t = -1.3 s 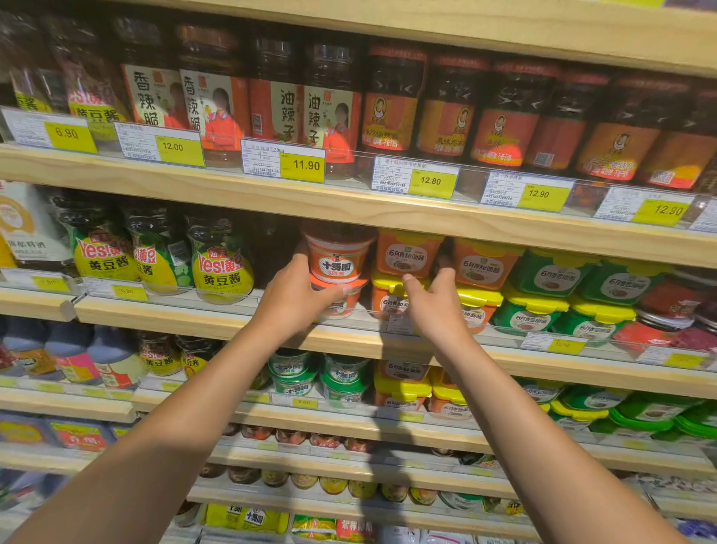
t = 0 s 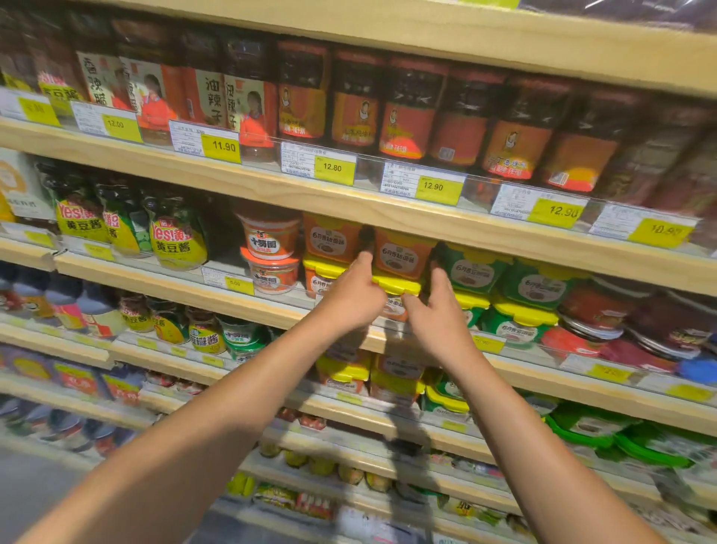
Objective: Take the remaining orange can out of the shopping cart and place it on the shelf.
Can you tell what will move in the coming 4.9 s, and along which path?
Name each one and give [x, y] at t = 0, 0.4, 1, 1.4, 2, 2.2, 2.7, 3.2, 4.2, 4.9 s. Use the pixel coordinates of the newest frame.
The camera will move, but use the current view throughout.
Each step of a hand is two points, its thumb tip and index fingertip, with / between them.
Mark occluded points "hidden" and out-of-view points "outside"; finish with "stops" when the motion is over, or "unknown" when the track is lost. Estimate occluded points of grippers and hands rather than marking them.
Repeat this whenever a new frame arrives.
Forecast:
green tub with yellow lid: [469, 310] [469, 310] [469, 310] [453, 311] [455, 311] [452, 310] stops
red can: [575, 342] [575, 342] [575, 342] [575, 342] [575, 342] [575, 342] [575, 342] [575, 342] hidden [590, 340]
left hand: [371, 289]/[377, 265] [380, 296]/[375, 253] [386, 298]/[397, 264] [445, 315]/[436, 261] [441, 312]/[445, 281] [437, 308]/[438, 268] [455, 308]/[464, 274] [521, 325]/[503, 275] [537, 339]/[559, 297] [599, 339]/[587, 311]
right hand: [407, 291]/[413, 275] [412, 301]/[413, 274] [416, 307]/[420, 269] [487, 311]/[510, 278] [487, 327]/[501, 274] [489, 326]/[500, 273] [511, 329]/[504, 293] [546, 328]/[561, 312] [564, 332]/[562, 298] [625, 346]/[627, 317]

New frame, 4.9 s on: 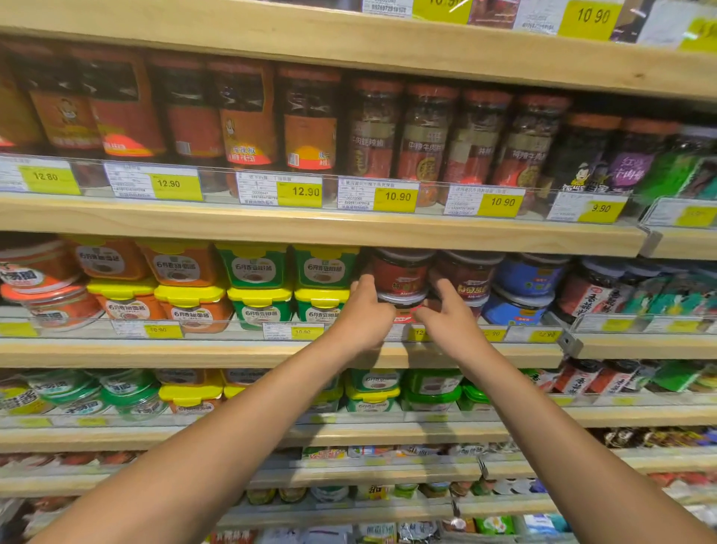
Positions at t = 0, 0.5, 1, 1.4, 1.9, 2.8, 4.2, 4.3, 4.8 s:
red can: [400, 271] [400, 273] [391, 275] [388, 273] [388, 273] [388, 273] [388, 273] [388, 273] [384, 269]
red can: [402, 308] [405, 309] [393, 312] [385, 312] [385, 312] [385, 312] [385, 312] [385, 312] hidden
maroon can: [475, 307] [475, 307] [475, 307] [475, 307] [452, 314] [469, 309] stops
blue can: [531, 275] [531, 275] [531, 275] [531, 275] [531, 275] [531, 275] [524, 278] [519, 277] [513, 277]
blue can: [515, 310] [515, 310] [515, 310] [515, 310] [515, 310] [515, 310] [512, 311] [505, 311] [498, 311]
left hand: [392, 306]/[387, 282] [393, 306]/[386, 281] [390, 322]/[390, 282] [367, 320]/[371, 283] [454, 319]/[444, 274] [475, 311]/[470, 272] [498, 328]/[503, 293] [462, 318]/[467, 285] [442, 312]/[443, 270]
right hand: [412, 309]/[415, 282] [415, 311]/[417, 282] [408, 317]/[409, 276] [415, 318]/[414, 281] [479, 303]/[484, 281] [503, 309]/[498, 281] [526, 312]/[541, 272] [519, 311]/[534, 274] [506, 300]/[524, 282]

